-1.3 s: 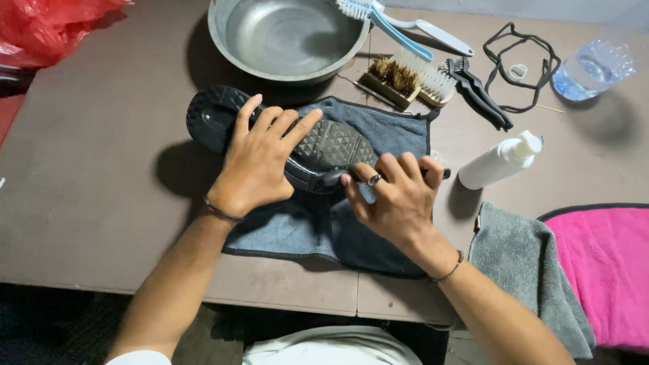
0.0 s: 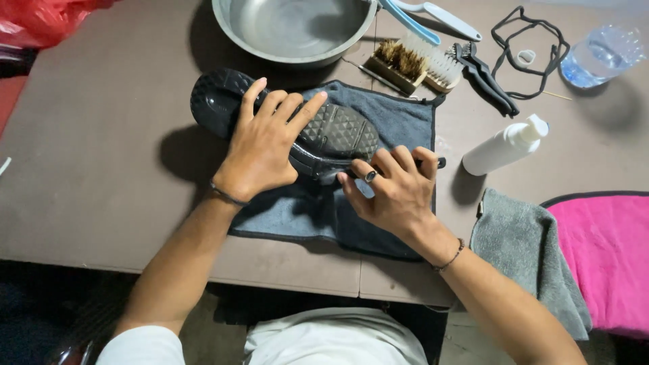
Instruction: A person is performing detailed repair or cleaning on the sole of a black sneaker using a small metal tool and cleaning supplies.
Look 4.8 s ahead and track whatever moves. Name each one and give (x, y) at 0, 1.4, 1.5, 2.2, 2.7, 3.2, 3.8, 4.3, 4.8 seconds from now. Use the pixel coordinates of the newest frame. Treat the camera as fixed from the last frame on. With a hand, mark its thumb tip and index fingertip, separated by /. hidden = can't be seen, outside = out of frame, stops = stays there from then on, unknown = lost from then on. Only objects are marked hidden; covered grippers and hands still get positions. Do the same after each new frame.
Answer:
black sneaker: (285, 126) (285, 122) (284, 124) (281, 120) (281, 117) (279, 116) (278, 117) (279, 117) (271, 115)
small black detailing brush: (367, 171) (377, 158) (370, 169) (389, 147) (390, 146) (394, 139) (385, 147) (385, 146) (408, 130)
left hand: (280, 155)/(322, 96) (281, 152)/(323, 93) (281, 154)/(321, 94) (281, 148)/(315, 90) (284, 147)/(314, 88) (283, 146)/(313, 86) (285, 144)/(312, 84) (285, 148)/(313, 85) (269, 152)/(291, 74)
right hand: (345, 173)/(360, 174) (358, 153)/(370, 155) (350, 170)/(362, 171) (370, 156)/(379, 150) (371, 153)/(378, 151) (378, 144)/(384, 140) (364, 153)/(369, 148) (364, 151)/(370, 147) (392, 127)/(396, 125)

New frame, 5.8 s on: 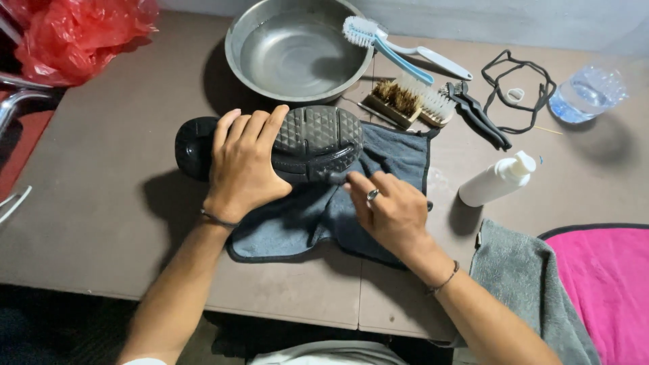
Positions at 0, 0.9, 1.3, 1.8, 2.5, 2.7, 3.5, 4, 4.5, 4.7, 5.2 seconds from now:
black sneaker: (271, 145) (274, 145) (275, 144) (272, 146) (274, 145) (275, 147) (270, 144) (264, 145) (259, 143) (263, 144) (282, 138)
small black detailing brush: (365, 188) (378, 178) (379, 177) (382, 174) (386, 169) (390, 173) (378, 179) (369, 191) (357, 203) (377, 174) (414, 157)
left hand: (275, 172)/(285, 107) (278, 175)/(284, 110) (282, 172)/(287, 109) (279, 172)/(282, 107) (282, 172)/(285, 108) (283, 177)/(289, 112) (274, 174)/(280, 107) (267, 174)/(276, 110) (261, 174)/(272, 109) (272, 173)/(275, 110) (283, 163)/(285, 95)
right hand: (352, 188)/(351, 179) (366, 177)/(365, 170) (367, 175)/(366, 171) (368, 170)/(368, 164) (377, 164)/(378, 160) (377, 168)/(380, 166) (364, 178)/(365, 173) (357, 191)/(357, 182) (339, 202)/(341, 196) (361, 173)/(363, 165) (409, 163)/(407, 143)

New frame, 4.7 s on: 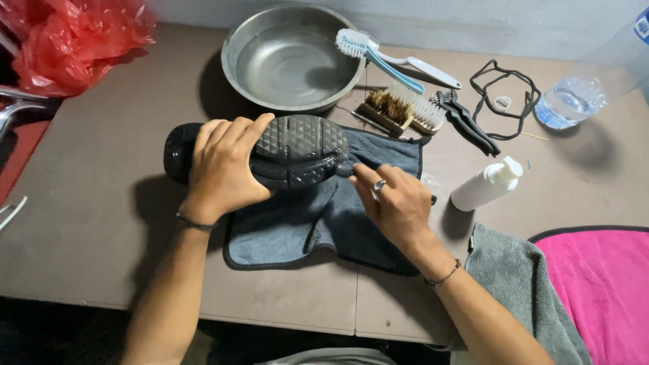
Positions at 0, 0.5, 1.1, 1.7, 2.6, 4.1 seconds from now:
black sneaker: (259, 152) (278, 145) (273, 139) (280, 147) stops
small black detailing brush: (371, 179) (406, 163) (379, 171) (385, 170) (382, 168) (394, 162)
left hand: (268, 180)/(271, 118) (279, 170)/(281, 104) (278, 164)/(274, 102) (277, 167)/(292, 112) (276, 163)/(283, 105) (273, 166)/(288, 110)
right hand: (356, 179)/(357, 172) (401, 169)/(400, 150) (373, 173)/(365, 157) (376, 172)/(372, 157) (373, 177)/(370, 152) (382, 164)/(382, 144)

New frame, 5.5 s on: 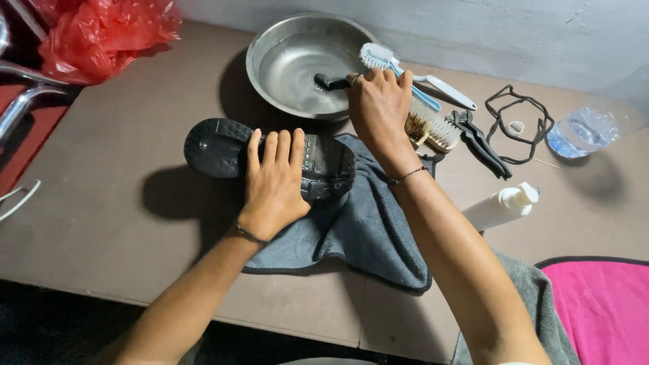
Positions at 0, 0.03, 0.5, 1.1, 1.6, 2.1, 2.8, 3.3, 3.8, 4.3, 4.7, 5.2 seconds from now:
black sneaker: (271, 158) (272, 158) (273, 156) (277, 156) (272, 159) (267, 170) (264, 173) (267, 174) (266, 171) (266, 171) (275, 173) (275, 176)
small black detailing brush: (347, 82) (347, 82) (380, 161) (373, 189) (387, 180) (395, 169) (386, 170) (385, 176) (382, 177) (376, 186) (399, 174) (397, 177)
left hand: (296, 191)/(298, 131) (307, 191)/(299, 130) (324, 196)/(306, 129) (328, 191)/(306, 131) (322, 193)/(303, 134) (314, 202)/(278, 137) (313, 206)/(278, 139) (318, 205)/(285, 141) (316, 200)/(283, 139) (314, 201)/(274, 137) (319, 209)/(282, 138) (322, 211)/(288, 143)
right hand: (358, 82)/(352, 90) (357, 84)/(354, 88) (373, 166)/(372, 154) (372, 195)/(365, 184) (382, 188)/(379, 176) (389, 174)/(385, 161) (383, 173)/(377, 165) (378, 181)/(374, 171) (381, 184)/(373, 174) (371, 190)/(366, 181) (389, 172)/(385, 160) (388, 179)/(386, 167)

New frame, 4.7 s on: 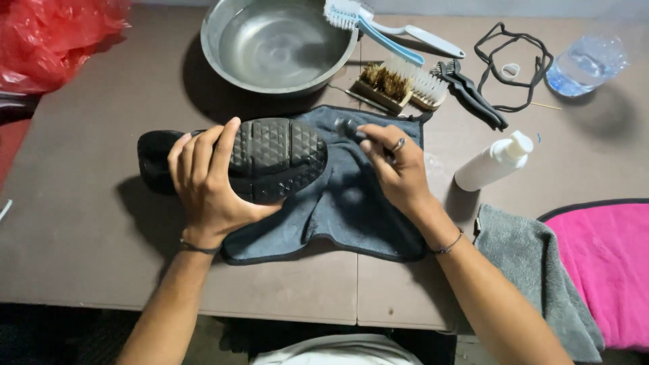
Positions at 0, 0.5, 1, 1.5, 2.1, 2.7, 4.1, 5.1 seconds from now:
black sneaker: (235, 160) (237, 163) (233, 162) (235, 163) (233, 165) (232, 165) (243, 168) (248, 161)
small black detailing brush: (374, 143) (373, 146) (373, 150) (373, 148) (352, 163) (363, 150) (381, 150) (349, 176)
left hand: (292, 192)/(236, 121) (296, 194)/(244, 126) (293, 191)/(246, 124) (295, 192)/(245, 125) (293, 190)/(245, 126) (293, 191)/(247, 128) (280, 208)/(227, 130) (285, 186)/(288, 162)
right hand: (364, 142)/(358, 129) (363, 150)/(360, 137) (359, 152)/(357, 143) (361, 151)/(358, 141) (346, 166)/(341, 160) (356, 153)/(354, 142) (376, 152)/(371, 140) (324, 188)/(343, 193)

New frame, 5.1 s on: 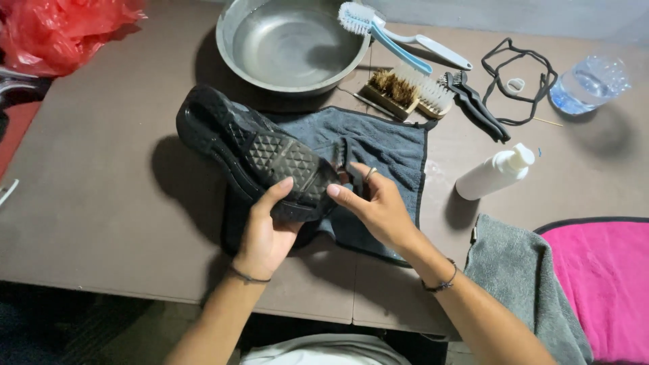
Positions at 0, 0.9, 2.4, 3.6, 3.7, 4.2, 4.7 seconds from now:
black sneaker: (258, 155) (224, 120) (228, 119) (232, 119) (232, 119) (230, 121) (237, 123)
small black detailing brush: (355, 176) (314, 43) (334, 186) (339, 165) (335, 175) (328, 182) (331, 178)
left hand: (292, 182)/(296, 159) (272, 169)/(266, 146) (265, 139)/(262, 130) (267, 144)/(262, 135) (265, 143)/(264, 135) (230, 136)/(243, 134) (227, 138)/(244, 137)
right hand: (330, 187)/(347, 193) (338, 54)/(337, 61) (332, 186)/(318, 176) (332, 176)/(322, 165) (327, 184)/(318, 177) (320, 191)/(302, 182) (320, 191)/(303, 179)

